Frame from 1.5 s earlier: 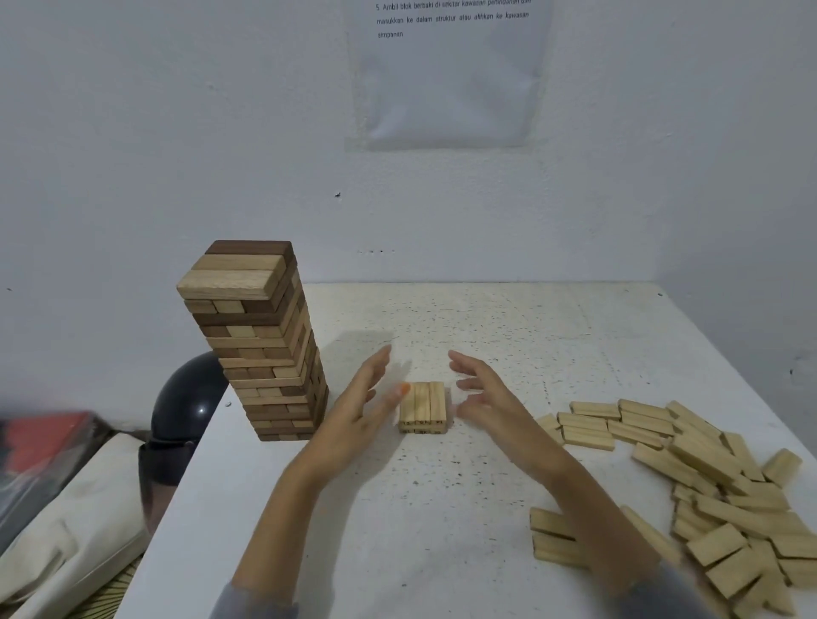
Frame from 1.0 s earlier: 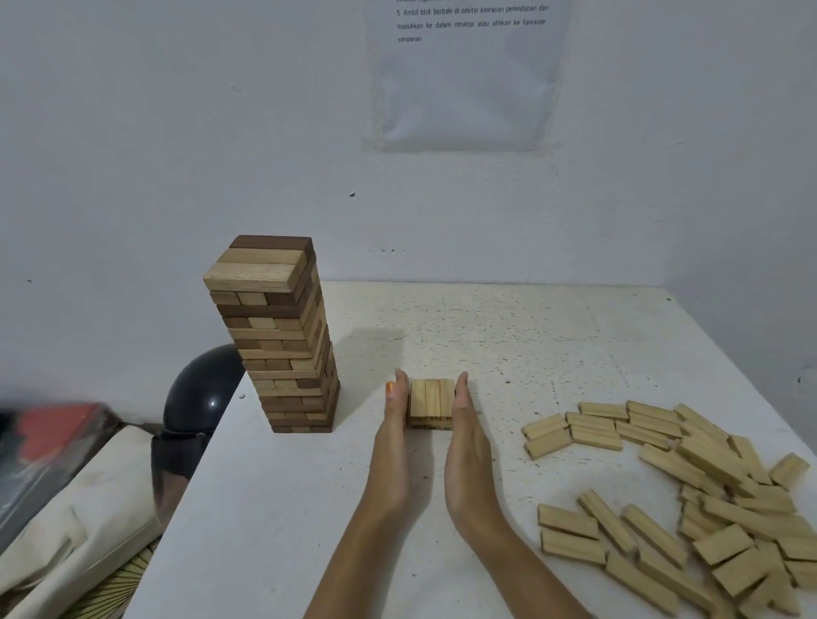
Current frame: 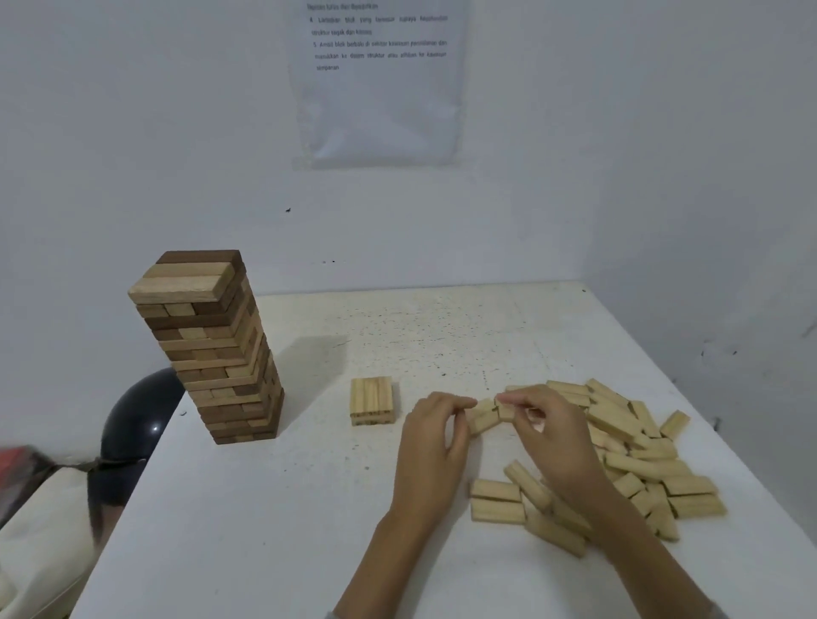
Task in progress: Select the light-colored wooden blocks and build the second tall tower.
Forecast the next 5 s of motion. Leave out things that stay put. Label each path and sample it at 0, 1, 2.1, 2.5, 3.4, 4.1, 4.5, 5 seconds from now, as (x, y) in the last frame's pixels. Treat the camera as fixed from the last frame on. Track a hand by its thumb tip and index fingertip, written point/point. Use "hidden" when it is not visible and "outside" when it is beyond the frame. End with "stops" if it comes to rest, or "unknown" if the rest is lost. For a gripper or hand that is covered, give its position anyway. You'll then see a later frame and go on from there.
light wooden block: (479, 410) (460, 402) (384, 513) (383, 522) (403, 541) (407, 528) stops
light wooden block: (518, 419) (518, 419) (409, 513) (403, 520) (405, 520) stops
light wooden block: (511, 411) hidden (437, 493) (446, 484) (407, 504) (403, 490) (403, 494) (403, 497)
left hand: (463, 410)/(477, 403) (473, 392)/(470, 387) (379, 498)/(383, 468) (359, 499)/(364, 470) (388, 518)/(377, 484) (389, 558)/(372, 499) (386, 550)/(360, 460) (396, 543)/(403, 517)
right hand: (515, 408)/(495, 399) (521, 393)/(506, 389) (409, 491)/(401, 479) (435, 479)/(408, 457) (407, 542)/(392, 461) (428, 525)/(445, 486) (420, 542)/(437, 457) (425, 543)/(411, 515)

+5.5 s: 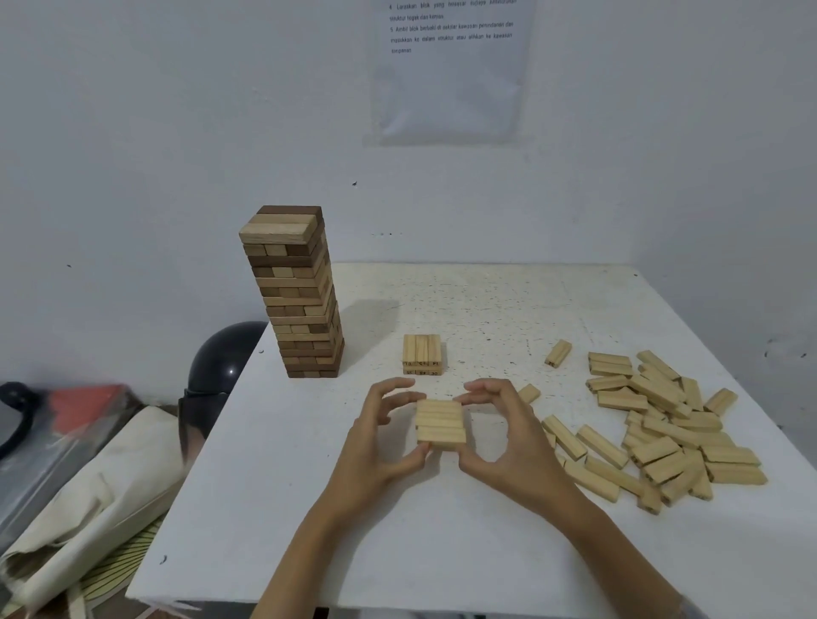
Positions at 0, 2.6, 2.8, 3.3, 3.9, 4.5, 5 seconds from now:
light wooden block: (442, 435) (422, 354) stops
light wooden block: (440, 420) (422, 344) stops
light wooden block: (439, 407) (422, 335) stops
light wooden block: (537, 438) (537, 438) (537, 438) (537, 438) (531, 427) (633, 448) (619, 448)
light wooden block: (564, 437) (564, 437) (564, 437) (564, 437) (586, 423) (743, 475) (736, 479)
light wooden block: (666, 466) (666, 466) (666, 466) (666, 466) (666, 466) (666, 466) (689, 459)
left hand: (434, 440)/(414, 383) (388, 332)/(392, 313) (400, 353)/(411, 333) (522, 418)/(538, 404) (539, 430)/(550, 416) (638, 446)/(657, 433) (628, 438)/(639, 421)
right hand: (453, 447)/(464, 389) (455, 324)/(456, 315) (464, 348)/(457, 325) (563, 411)/(547, 395) (572, 429)/(573, 388) (674, 481)/(695, 445) (650, 473)/(707, 446)

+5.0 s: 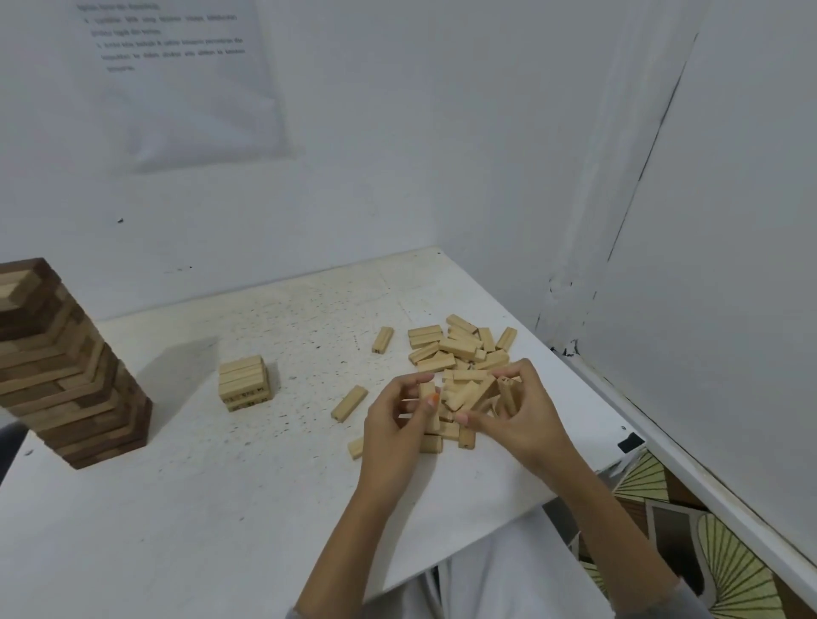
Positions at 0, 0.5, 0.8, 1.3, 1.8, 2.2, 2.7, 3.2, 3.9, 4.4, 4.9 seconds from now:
light wooden block: (429, 406) (330, 427) (285, 460) (264, 474) (263, 475) (263, 475) (264, 474) (264, 474) (246, 443) (220, 376) (222, 373)
light wooden block: (508, 397) (389, 412) (334, 442) (326, 446) (318, 450) (310, 453) (297, 459) (297, 461) (279, 432) (252, 367) (251, 365)
light wooden block: (479, 394) (358, 422) (308, 465) (285, 465) (285, 465) (285, 465) (281, 466) (280, 468) (262, 437) (235, 371) (237, 368)
left hand: (433, 395)/(436, 377) (331, 414)/(328, 393) (279, 447)/(281, 424) (257, 457)/(252, 427) (282, 496)/(256, 426) (275, 499)/(251, 432) (278, 497)/(253, 436) (277, 497)/(253, 437) (255, 468)/(234, 416) (231, 391)/(204, 351) (226, 387)/(211, 351)
right hand: (454, 417)/(488, 379) (354, 412)/(351, 399) (312, 446)/(302, 438) (307, 417)/(306, 424) (294, 444)/(301, 418) (299, 482)/(282, 418) (287, 491)/(266, 418) (283, 496)/(267, 419) (268, 465)/(254, 390) (239, 394)/(229, 332) (239, 387)/(230, 333)

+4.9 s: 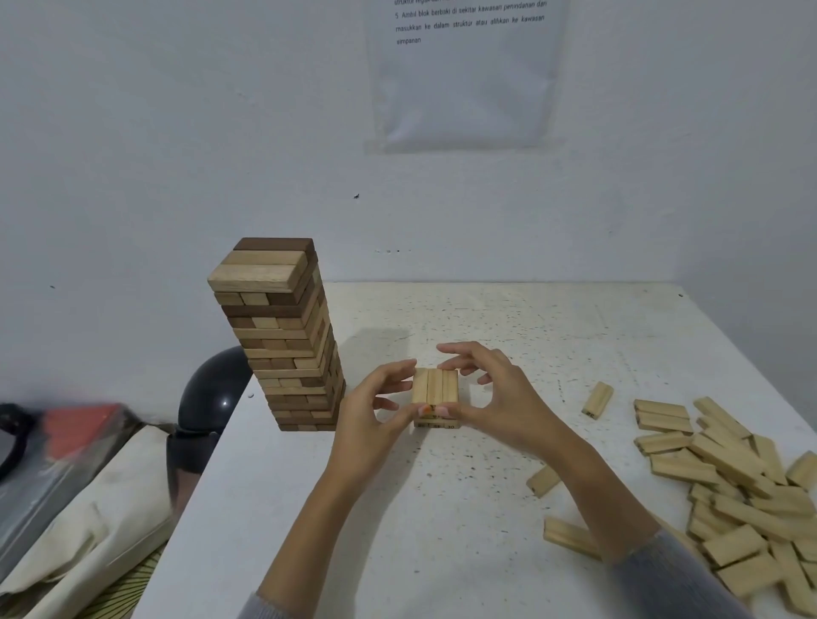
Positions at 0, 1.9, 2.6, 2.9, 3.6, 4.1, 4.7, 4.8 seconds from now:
light wooden block: (545, 479) (545, 479) (545, 479) (555, 471) (654, 456) (661, 458) (549, 462) (531, 471)
light wooden block: (572, 536) (572, 536) (572, 536) (573, 533) (735, 464) (746, 451) (616, 467) (593, 468)
light wooden block: (724, 461) (724, 461) (724, 461) (724, 461) (722, 455) (721, 451) (580, 476) (560, 484)
left hand: (421, 404)/(416, 362) (416, 369)/(422, 363) (538, 458)/(551, 447) (568, 471)/(554, 448) (664, 457)/(672, 420) (666, 460)/(681, 433) (547, 458)/(560, 428) (526, 467)/(542, 436)
right hand: (435, 410)/(438, 346) (457, 375)/(447, 365) (599, 484)/(588, 471) (561, 542)/(565, 513) (753, 486)/(737, 460) (708, 453)/(719, 438) (576, 460)/(584, 446) (555, 467)/(558, 454)

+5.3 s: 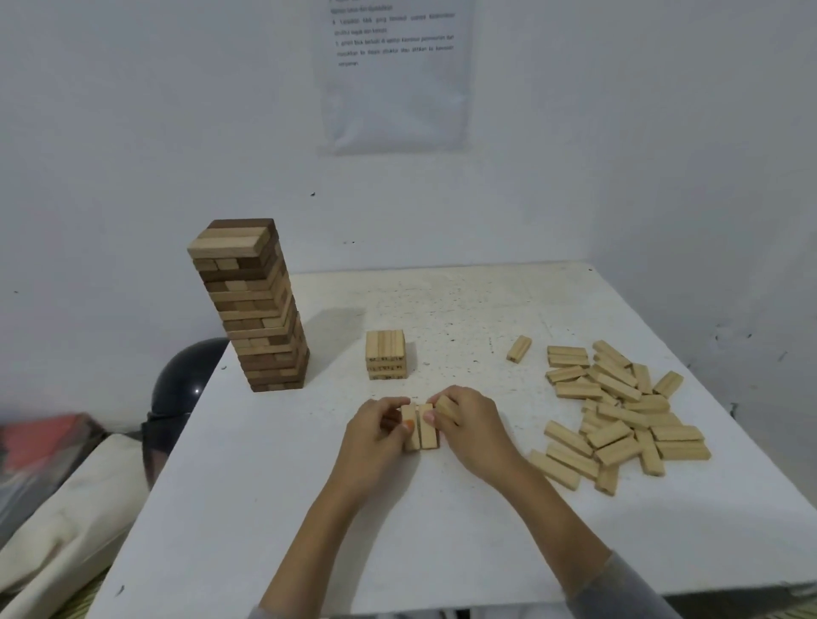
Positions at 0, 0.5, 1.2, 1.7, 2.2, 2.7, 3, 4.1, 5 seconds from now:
light wooden block: (410, 428) (409, 432) (427, 439) (430, 438) (432, 439) (431, 438) (432, 437) (410, 395) (385, 349)
light wooden block: (448, 410) (454, 416) (438, 416) (428, 412) (430, 411) (429, 410) (429, 411) (407, 369) (384, 327)
light wooden block: (428, 426) (428, 428) (432, 428) (430, 424) (430, 424) (431, 424) (430, 423) (408, 381) (384, 336)
left hand: (404, 418)/(409, 395) (386, 422)/(391, 398) (413, 430)/(410, 402) (412, 447)/(396, 390) (414, 454)/(400, 422) (421, 454)/(423, 413) (417, 450)/(424, 431) (397, 407)/(379, 372) (380, 354)/(364, 322)
right hand: (427, 409)/(427, 404) (456, 405)/(442, 395) (426, 443)/(431, 380) (450, 434)/(464, 418) (449, 435)/(465, 416) (447, 437)/(437, 407) (449, 443)/(441, 424) (423, 408)/(434, 363) (394, 357)/(406, 321)

